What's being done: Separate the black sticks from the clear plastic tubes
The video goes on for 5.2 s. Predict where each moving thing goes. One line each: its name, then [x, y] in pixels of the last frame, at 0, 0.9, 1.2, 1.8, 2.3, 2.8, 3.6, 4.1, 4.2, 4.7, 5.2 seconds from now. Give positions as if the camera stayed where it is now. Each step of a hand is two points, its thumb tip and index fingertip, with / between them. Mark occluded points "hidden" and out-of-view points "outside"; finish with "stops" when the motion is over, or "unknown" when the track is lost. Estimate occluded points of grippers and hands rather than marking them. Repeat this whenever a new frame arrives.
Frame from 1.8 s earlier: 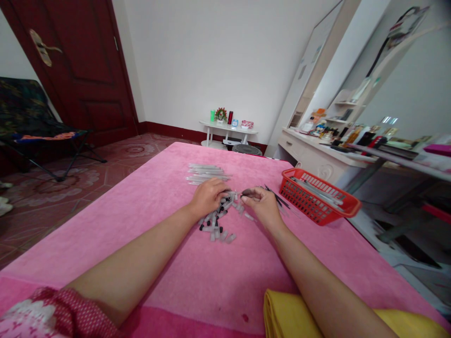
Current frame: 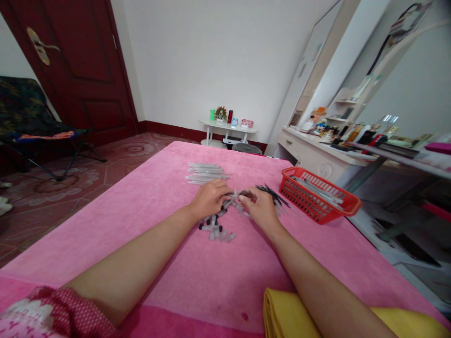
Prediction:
right hand: [241, 197]/[239, 199] [239, 196]/[240, 208] [238, 198]/[239, 202] [240, 196]/[241, 206] [238, 198]/[240, 205] [239, 198]/[240, 210] stops

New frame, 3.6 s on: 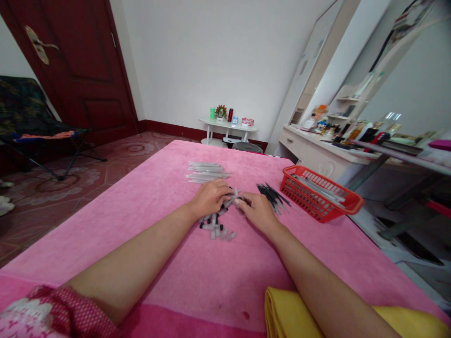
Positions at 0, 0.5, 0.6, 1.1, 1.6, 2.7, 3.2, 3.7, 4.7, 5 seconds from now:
clear plastic pen tube: [232, 195] [231, 196] [231, 196] [232, 196] [232, 195] [232, 192] [226, 190] [217, 185] [223, 177] [226, 180]
left hand: [228, 196]/[234, 195] [228, 196]/[234, 196] [228, 196]/[234, 196] [228, 197]/[234, 196] [228, 197]/[234, 197] [228, 195]/[233, 195] [225, 192]/[230, 191] [218, 187]/[223, 184] [219, 173]/[211, 171] [220, 173]/[213, 171]
right hand: [237, 201]/[240, 209] [236, 201]/[241, 210] [236, 202]/[241, 209] [236, 202]/[240, 209] [237, 202]/[240, 209] [240, 198]/[241, 199] [238, 200]/[243, 207] [237, 232]/[236, 232] [247, 191]/[247, 188] [248, 190]/[247, 188]

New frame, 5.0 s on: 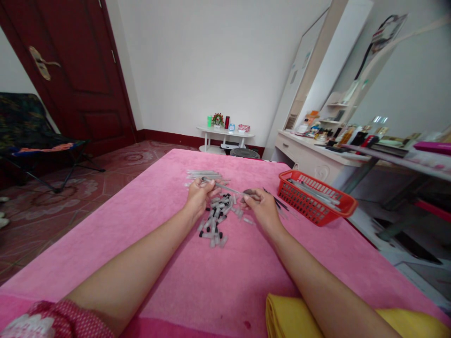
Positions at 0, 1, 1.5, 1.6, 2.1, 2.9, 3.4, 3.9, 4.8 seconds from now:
clear plastic pen tube: [224, 188] [231, 190] [295, 175] [311, 179] hidden hidden hidden hidden hidden
pile of clear and black pen caps: [217, 218] [217, 218] [217, 218] [217, 218] [217, 218] [217, 218] [217, 211] [218, 204] [225, 209]
left hand: [218, 181]/[211, 180] [224, 185]/[217, 183] [214, 187]/[216, 181] [207, 186]/[210, 181] [206, 194]/[210, 192] [208, 195]/[209, 193] [208, 194]/[210, 191] [208, 193]/[210, 191] [211, 192]/[215, 190]
right hand: [245, 197]/[244, 194] [246, 196]/[247, 199] [296, 177]/[297, 176] [313, 180]/[315, 179] [258, 198]/[254, 198] [237, 217]/[229, 213] [205, 248]/[199, 237] [215, 220]/[213, 217] [265, 202]/[266, 204]

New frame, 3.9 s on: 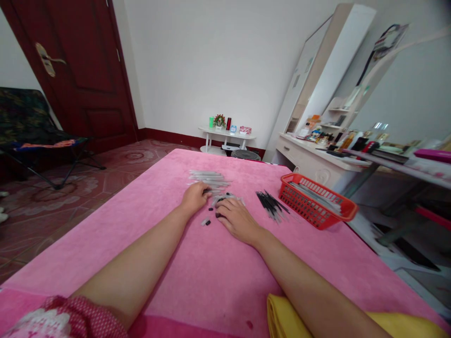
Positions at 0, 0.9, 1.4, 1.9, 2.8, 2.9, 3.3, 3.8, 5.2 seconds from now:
clear plastic pen tube: [216, 190] [219, 188] [223, 191] [224, 192] [204, 177] [197, 176] [202, 179] [228, 200] [227, 198]
black pen refill stick: hidden [258, 200] [243, 199] [242, 198] [211, 173] hidden hidden hidden hidden
pile of clear and black pen caps: [221, 205] [231, 211] stops
left hand: [210, 194]/[212, 192] [214, 193]/[217, 191] [219, 194]/[222, 191] [218, 194]/[222, 191] [206, 180]/[208, 177] [201, 178]/[203, 175] [205, 180]/[208, 178] [236, 208]/[236, 202] [229, 202]/[233, 202]
right hand: [217, 221]/[215, 218] [266, 205]/[267, 206] [252, 203]/[249, 203] [253, 202]/[249, 201] [246, 198]/[244, 196] [239, 210]/[236, 211] [235, 219]/[238, 216] [238, 208]/[237, 208] [241, 206]/[239, 203]

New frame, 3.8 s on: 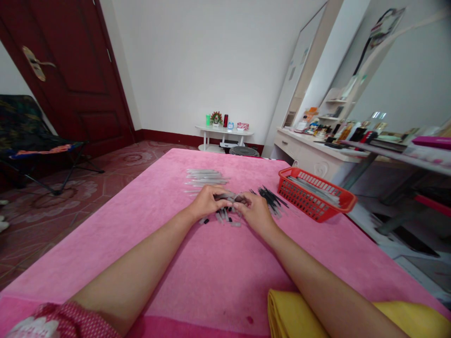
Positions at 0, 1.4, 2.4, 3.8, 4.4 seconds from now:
right hand: [236, 205]/[235, 204] [239, 203]/[236, 200] [239, 197]/[239, 202] [239, 198]/[243, 209] [239, 197]/[243, 212]

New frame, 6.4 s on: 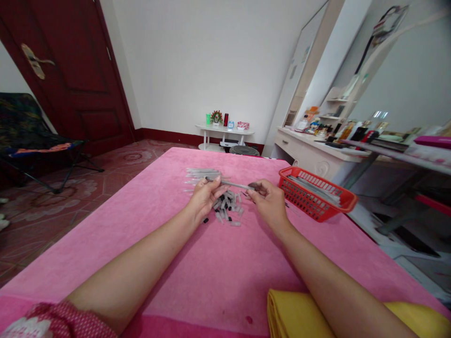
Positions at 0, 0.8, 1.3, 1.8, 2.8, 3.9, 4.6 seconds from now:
clear plastic pen tube: hidden hidden hidden hidden [200, 189] [212, 185] [216, 186]
left hand: [222, 178]/[218, 179] [228, 183]/[218, 180] [227, 180]/[215, 182] [229, 182]/[218, 181] [235, 202]/[235, 201] [204, 188]/[209, 187] [209, 189]/[216, 187]

